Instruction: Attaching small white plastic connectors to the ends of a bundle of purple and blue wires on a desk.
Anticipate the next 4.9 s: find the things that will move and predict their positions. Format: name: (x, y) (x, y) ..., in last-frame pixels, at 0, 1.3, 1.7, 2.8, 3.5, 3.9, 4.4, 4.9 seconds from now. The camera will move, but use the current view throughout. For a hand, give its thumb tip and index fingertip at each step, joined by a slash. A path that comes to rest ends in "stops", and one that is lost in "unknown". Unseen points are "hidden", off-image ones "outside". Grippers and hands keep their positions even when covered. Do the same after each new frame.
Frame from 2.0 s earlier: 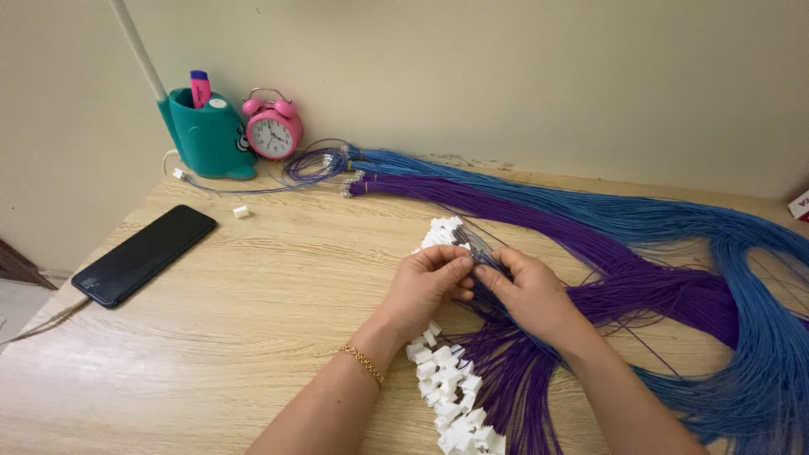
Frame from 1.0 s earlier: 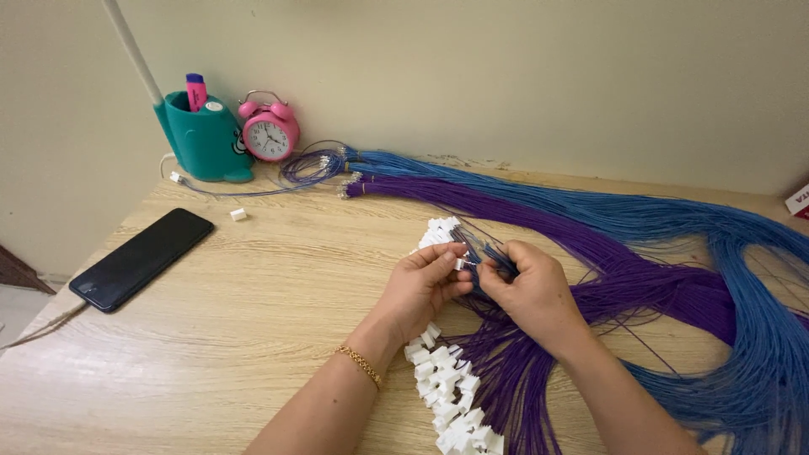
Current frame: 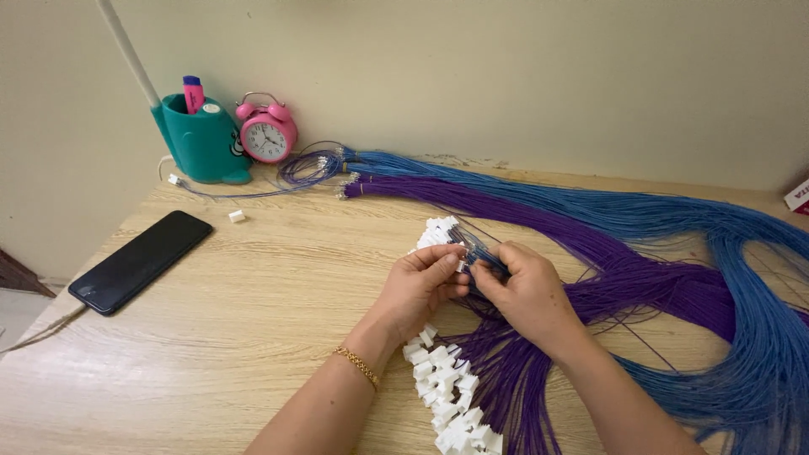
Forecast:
bundle of blue wires: (490, 262) (487, 262) (486, 255) (478, 255) (467, 275) (475, 264) stops
left hand: (457, 257)/(463, 251) (456, 265)/(459, 260) (454, 263)/(456, 255) (456, 258)/(456, 260) (442, 313)/(439, 298) (456, 331)/(447, 326) (447, 340)/(445, 331) (458, 327)/(443, 320)
right hand: (478, 266)/(485, 271) (475, 264)/(490, 281) (476, 261)/(474, 272) (467, 266)/(472, 274) (462, 286)/(460, 295) (469, 270)/(463, 290) (474, 272)/(468, 279) (470, 274)/(467, 278)

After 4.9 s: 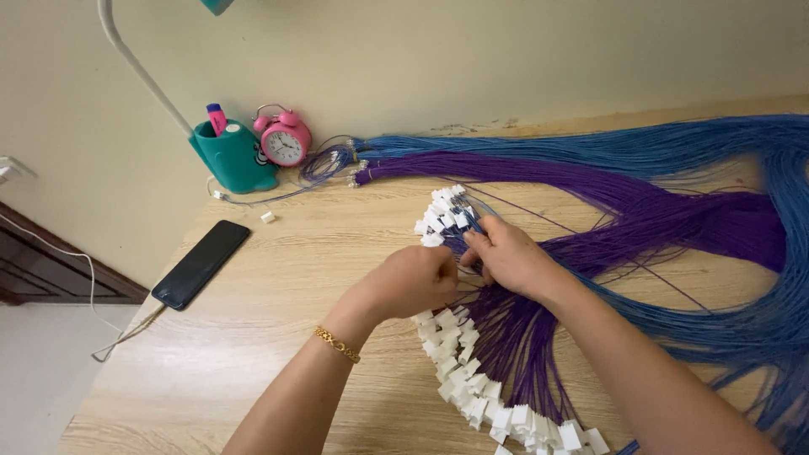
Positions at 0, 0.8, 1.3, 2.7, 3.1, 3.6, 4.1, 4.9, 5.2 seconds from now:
white connector on purple wire: hidden (431, 232) hidden (439, 230) (439, 231) (439, 230) (444, 232) (444, 230) (450, 217)
left hand: (455, 289)/(446, 284) (450, 242)/(449, 232) (434, 221)/(443, 224) (441, 232)/(443, 221) (440, 231)/(442, 221) (439, 231)/(443, 222) (446, 232)/(449, 225) (448, 234)/(449, 227) (437, 229)/(432, 212)

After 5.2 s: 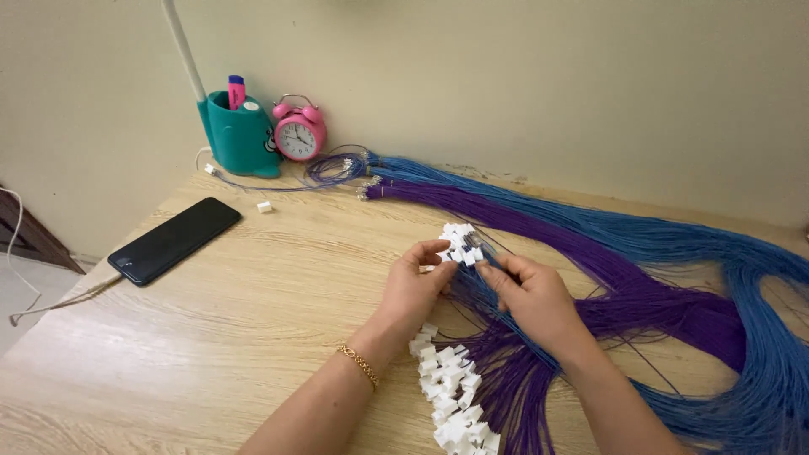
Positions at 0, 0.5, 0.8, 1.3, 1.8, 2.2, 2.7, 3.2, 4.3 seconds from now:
bundle of blue wires: (489, 260) (481, 273) (481, 272) (485, 266) (498, 263) (499, 265) (497, 274) stops
left hand: (454, 265)/(449, 246) (465, 264)/(463, 262) (468, 265)/(466, 269) (470, 268)/(469, 270) (463, 265)/(456, 248) (451, 263)/(451, 249) (454, 256)/(454, 257) (454, 249)/(450, 272) (456, 252)/(456, 276)
right hand: (486, 265)/(485, 270) (477, 280)/(472, 285) (472, 280)/(466, 289) (477, 271)/(474, 282) (485, 272)/(486, 276) (483, 274)/(486, 277) (484, 287)/(486, 291) (484, 286)/(487, 287) (480, 285)/(485, 284)

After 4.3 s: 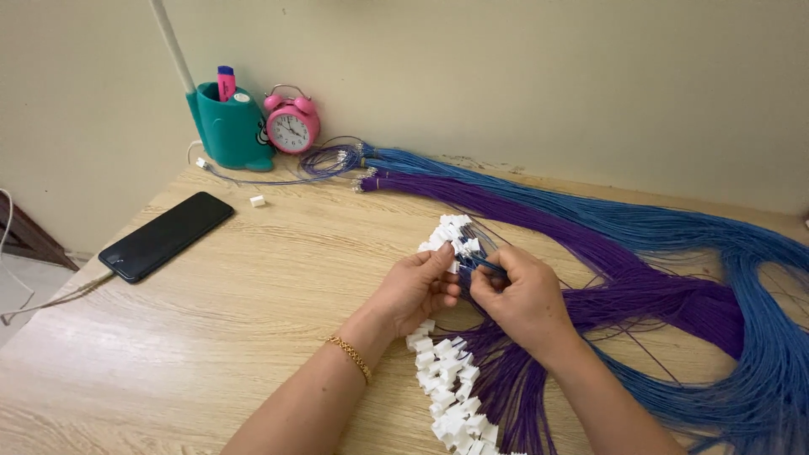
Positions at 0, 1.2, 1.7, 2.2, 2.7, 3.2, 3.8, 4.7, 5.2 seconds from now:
white connector on purple wire: (453, 265) (455, 265) (471, 246) (471, 245) (471, 246) (471, 249) hidden hidden hidden
white connector on purple wire: hidden hidden hidden hidden hidden hidden (434, 288) (444, 273) (447, 274)
left hand: (453, 243)/(453, 267) (460, 246)/(454, 262) (453, 243)/(457, 243) (464, 255)/(464, 255) (459, 252)/(464, 251) (459, 256)/(460, 257) (435, 321)/(434, 310) (434, 273)/(449, 267) (437, 271)/(451, 265)
right hand: (478, 276)/(483, 275) (478, 265)/(476, 265) (472, 269)/(468, 277) (477, 260)/(475, 265) (478, 258)/(476, 269) (476, 267)/(482, 267) (477, 260)/(472, 261) (478, 269)/(478, 269) (472, 284)/(479, 287)

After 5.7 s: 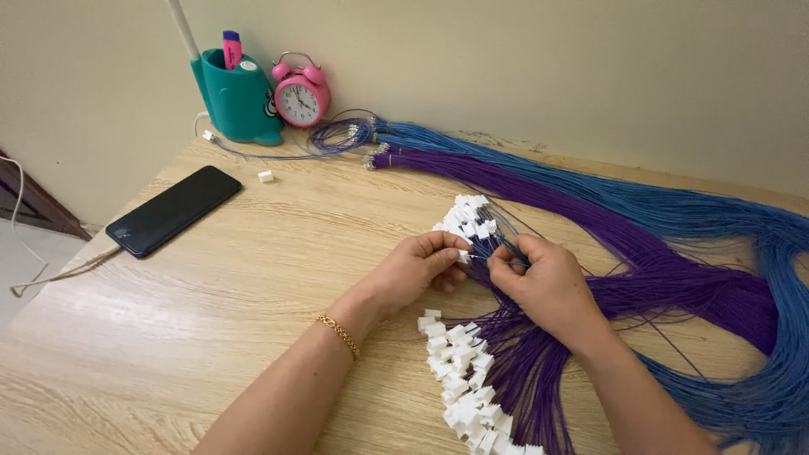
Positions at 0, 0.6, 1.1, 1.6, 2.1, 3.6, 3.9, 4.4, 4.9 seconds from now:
bundle of blue wires: (513, 253) (505, 255) (500, 255) (481, 292) (479, 309) (493, 252) (501, 245) (508, 251) (508, 253)
white connector on purple wire: (432, 315) (432, 315) (432, 315) (432, 315) (432, 315) hidden hidden (458, 251) (463, 255)
left hand: (454, 254)/(467, 249) (460, 257)/(467, 253) (462, 255)/(471, 253) (460, 249)/(463, 234) (457, 264)/(469, 264) (468, 249)/(474, 252) (469, 248)/(474, 252) (452, 232)/(467, 245) (460, 237)/(467, 247)
right hand: (492, 267)/(497, 268) (490, 265)/(493, 270) (483, 267)/(488, 272) (472, 303)/(470, 299) (473, 330)/(468, 319) (486, 259)/(485, 264) (491, 251)/(489, 257) (491, 257)/(491, 261) (492, 263)/(493, 269)

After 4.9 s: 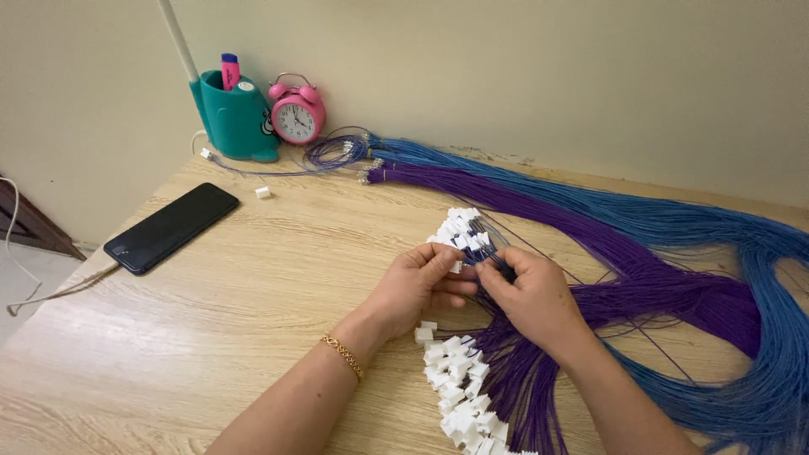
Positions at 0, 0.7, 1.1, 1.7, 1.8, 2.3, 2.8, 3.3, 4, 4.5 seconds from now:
bundle of blue wires: (499, 264) (492, 265) (487, 262) (478, 261) (478, 262) (480, 262) (480, 267) (479, 267) (488, 257) (497, 267)
white connector on purple wire: (456, 267) (461, 269) (460, 265) (475, 244) (474, 244) hidden hidden hidden hidden hidden
white connector on purple wire: (429, 325) (429, 325) (429, 325) (429, 325) (429, 325) (429, 325) hidden hidden (450, 271) (451, 271)
left hand: (453, 249)/(460, 258) (458, 256)/(462, 260) (459, 254)/(463, 259) (458, 252)/(462, 240) (463, 257)/(462, 243) (470, 265)/(470, 267) (437, 328)/(435, 309) (447, 332)/(433, 327) (447, 262)/(459, 258) (445, 262)/(457, 260)
right hand: (484, 273)/(485, 280) (480, 273)/(478, 282) (473, 268)/(473, 267) (473, 270)/(467, 277) (471, 271)/(465, 276) (476, 269)/(472, 268) (475, 275)/(469, 285) (472, 277)/(469, 289) (484, 267)/(481, 270) (482, 272)/(484, 280)

